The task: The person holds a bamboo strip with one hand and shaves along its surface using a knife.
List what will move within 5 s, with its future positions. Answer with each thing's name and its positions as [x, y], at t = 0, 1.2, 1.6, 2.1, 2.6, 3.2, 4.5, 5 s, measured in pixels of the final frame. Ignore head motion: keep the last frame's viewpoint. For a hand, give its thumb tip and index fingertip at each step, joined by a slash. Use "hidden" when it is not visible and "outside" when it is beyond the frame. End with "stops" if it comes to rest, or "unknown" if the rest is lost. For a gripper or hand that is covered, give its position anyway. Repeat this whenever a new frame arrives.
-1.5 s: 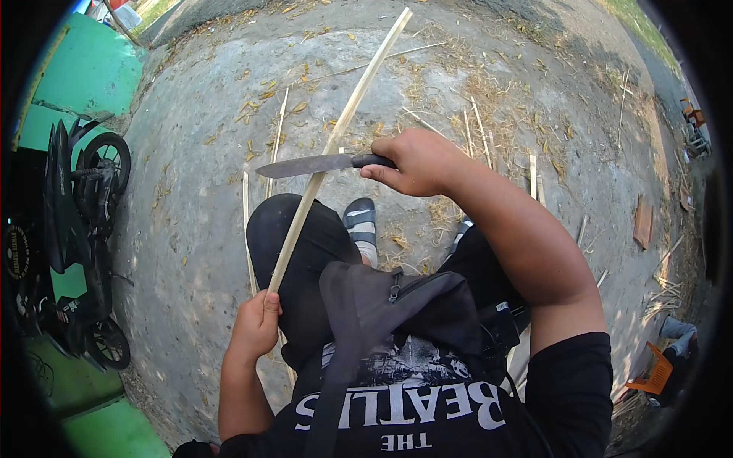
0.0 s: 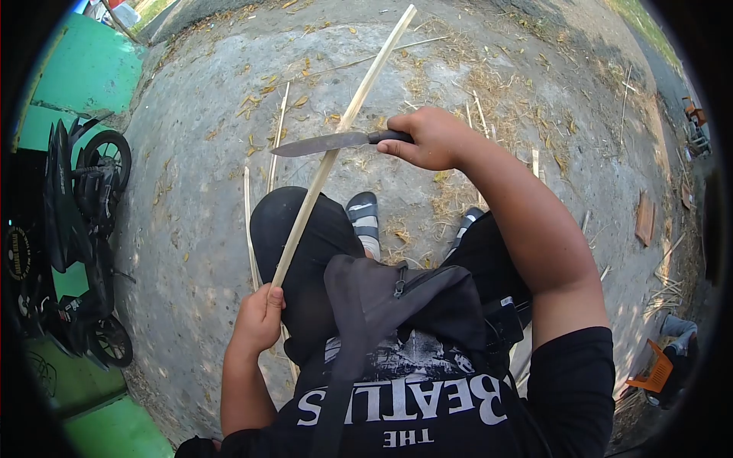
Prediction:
knife with black handle: [341, 141] [337, 138] [336, 141] [338, 138] [337, 138] [335, 145] [346, 114] [359, 90]
left hand: [278, 287]/[280, 309] [275, 287]/[277, 309] [275, 285]/[278, 308] [274, 290]/[279, 312] [275, 286]/[278, 309] [274, 289]/[279, 312] [265, 293]/[280, 316] [259, 322]/[274, 344]
right hand: [380, 151]/[401, 144] [377, 150]/[398, 146] [377, 150]/[396, 146] [378, 148]/[398, 145] [375, 149]/[393, 143] [375, 151]/[397, 148] [386, 133]/[404, 131] [395, 115]/[411, 121]

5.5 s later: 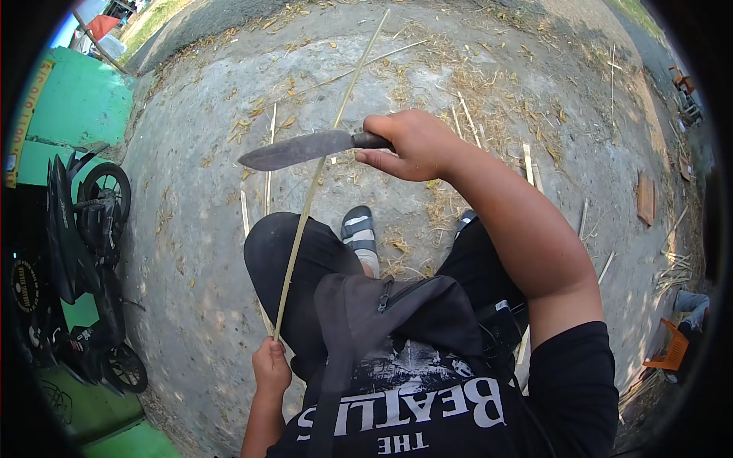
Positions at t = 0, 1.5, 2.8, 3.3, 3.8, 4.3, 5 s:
long bamboo strip: [315, 183] [339, 187] [312, 179] [313, 185] [312, 186] [313, 190] [301, 191]
knife with black handle: [318, 144] [387, 57] [318, 138] [313, 166] [316, 148] [318, 160] [299, 172]
left hand: [274, 341]/[281, 352] [276, 339]/[264, 332] [328, 230]/[314, 227] [332, 233]/[315, 225] [333, 236]/[319, 224] [334, 236]/[319, 224] [332, 227]/[314, 221]
right hand: [359, 160]/[378, 142] [368, 102]/[374, 118] [364, 154]/[377, 149] [375, 168]/[377, 165] [375, 160]/[376, 158] [378, 162]/[378, 159] [345, 179]/[361, 163]

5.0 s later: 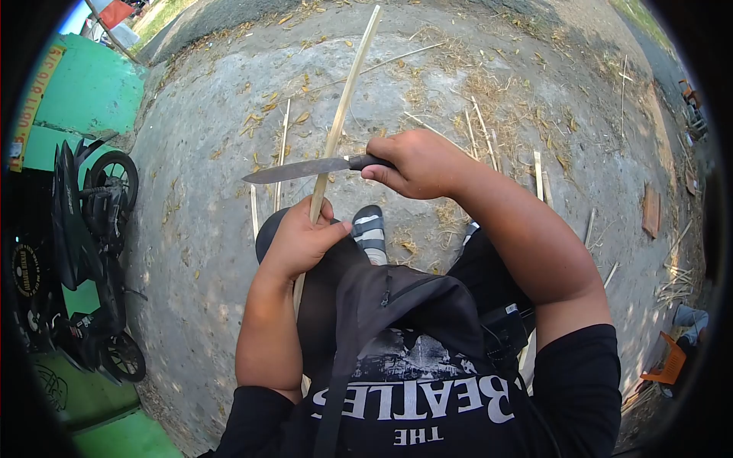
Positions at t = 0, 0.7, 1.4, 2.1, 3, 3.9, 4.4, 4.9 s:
knife with black handle: [318, 167] [324, 146] [319, 156] [320, 164] [320, 161] [317, 159] [326, 141] [325, 152]
right hand: [365, 177]/[380, 162] [365, 158]/[384, 146] [362, 166]/[382, 151] [361, 173]/[381, 157] [362, 171]/[381, 154] [361, 174]/[382, 155] [368, 154]/[389, 140] [367, 163]/[387, 147]

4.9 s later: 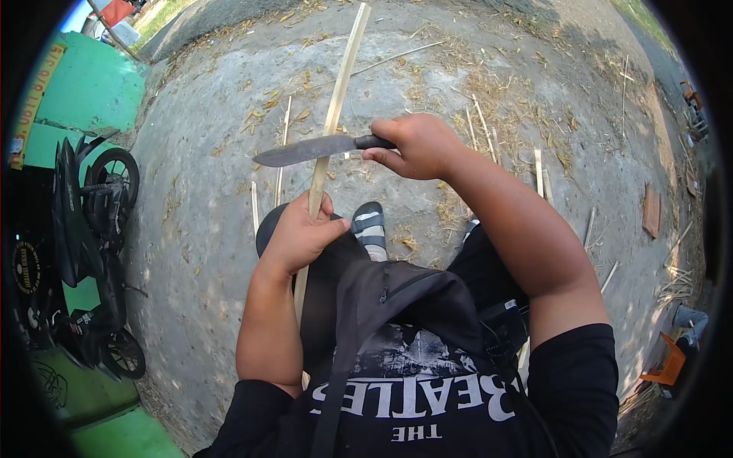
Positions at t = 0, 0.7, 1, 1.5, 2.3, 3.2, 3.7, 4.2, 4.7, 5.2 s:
knife with black handle: [325, 147] [328, 132] [322, 136] [320, 151] [338, 118] [319, 159] [338, 117] [337, 117] [327, 146] [343, 116]
right hand: [367, 157]/[388, 142] [367, 151]/[388, 138] [366, 155]/[388, 141] [363, 159]/[385, 145] [373, 137]/[395, 131] [363, 172]/[384, 157] [377, 134]/[401, 126] [375, 141]/[395, 133] [371, 158]/[392, 145] [380, 134]/[404, 127]

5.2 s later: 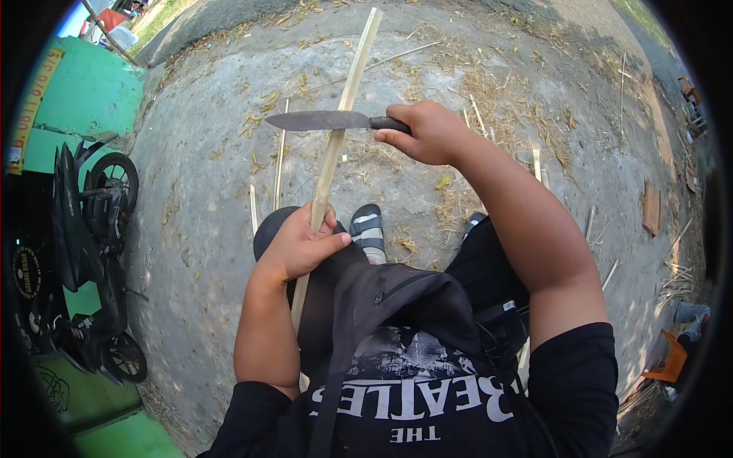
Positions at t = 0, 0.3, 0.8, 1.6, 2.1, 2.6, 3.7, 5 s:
knife with black handle: [338, 120] [328, 133] [343, 103] [335, 113] [321, 146] [338, 112] [328, 143] [330, 164]
left hand: [348, 240]/[330, 222] [350, 240]/[332, 224] [348, 245]/[330, 229] [347, 244]/[327, 227] [348, 244]/[327, 223] [349, 251]/[329, 233] [346, 254]/[327, 234] [352, 256]/[332, 234]
right hand: [375, 138]/[399, 130] [369, 149]/[391, 139] [379, 128]/[401, 125] [373, 136]/[396, 134] [364, 160]/[386, 149] [378, 135]/[399, 130] [372, 153]/[392, 140] [378, 158]/[394, 146]

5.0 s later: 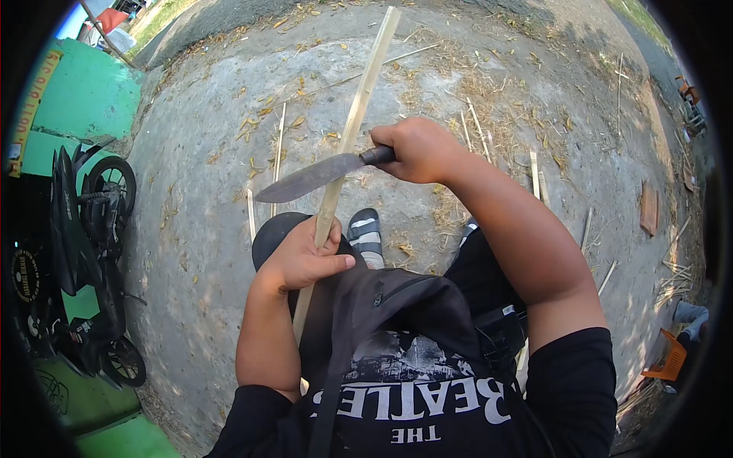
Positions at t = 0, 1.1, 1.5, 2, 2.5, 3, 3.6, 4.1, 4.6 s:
long bamboo strip: [332, 194] [330, 195] [332, 194] [335, 193] [338, 195] [351, 198] [336, 192] stops
knife with black handle: [328, 171] [333, 156] [341, 137] [332, 161] [342, 141] [342, 143] [336, 159] [332, 174] [359, 111]
left hand: [350, 263]/[331, 241] [354, 244]/[337, 230] [356, 239]/[338, 229] [357, 241]/[339, 229] [360, 244]/[341, 233] [365, 245]/[346, 234] [362, 237]/[341, 231] [366, 241]/[345, 232] [366, 244]/[344, 234]
right hand: [375, 164]/[392, 152] [398, 157]/[397, 152] [406, 155]/[404, 150] [401, 159]/[398, 154] [408, 146]/[406, 141] [407, 148]/[404, 145] [402, 161]/[399, 156] [399, 166]/[396, 161] [416, 132]/[414, 129]

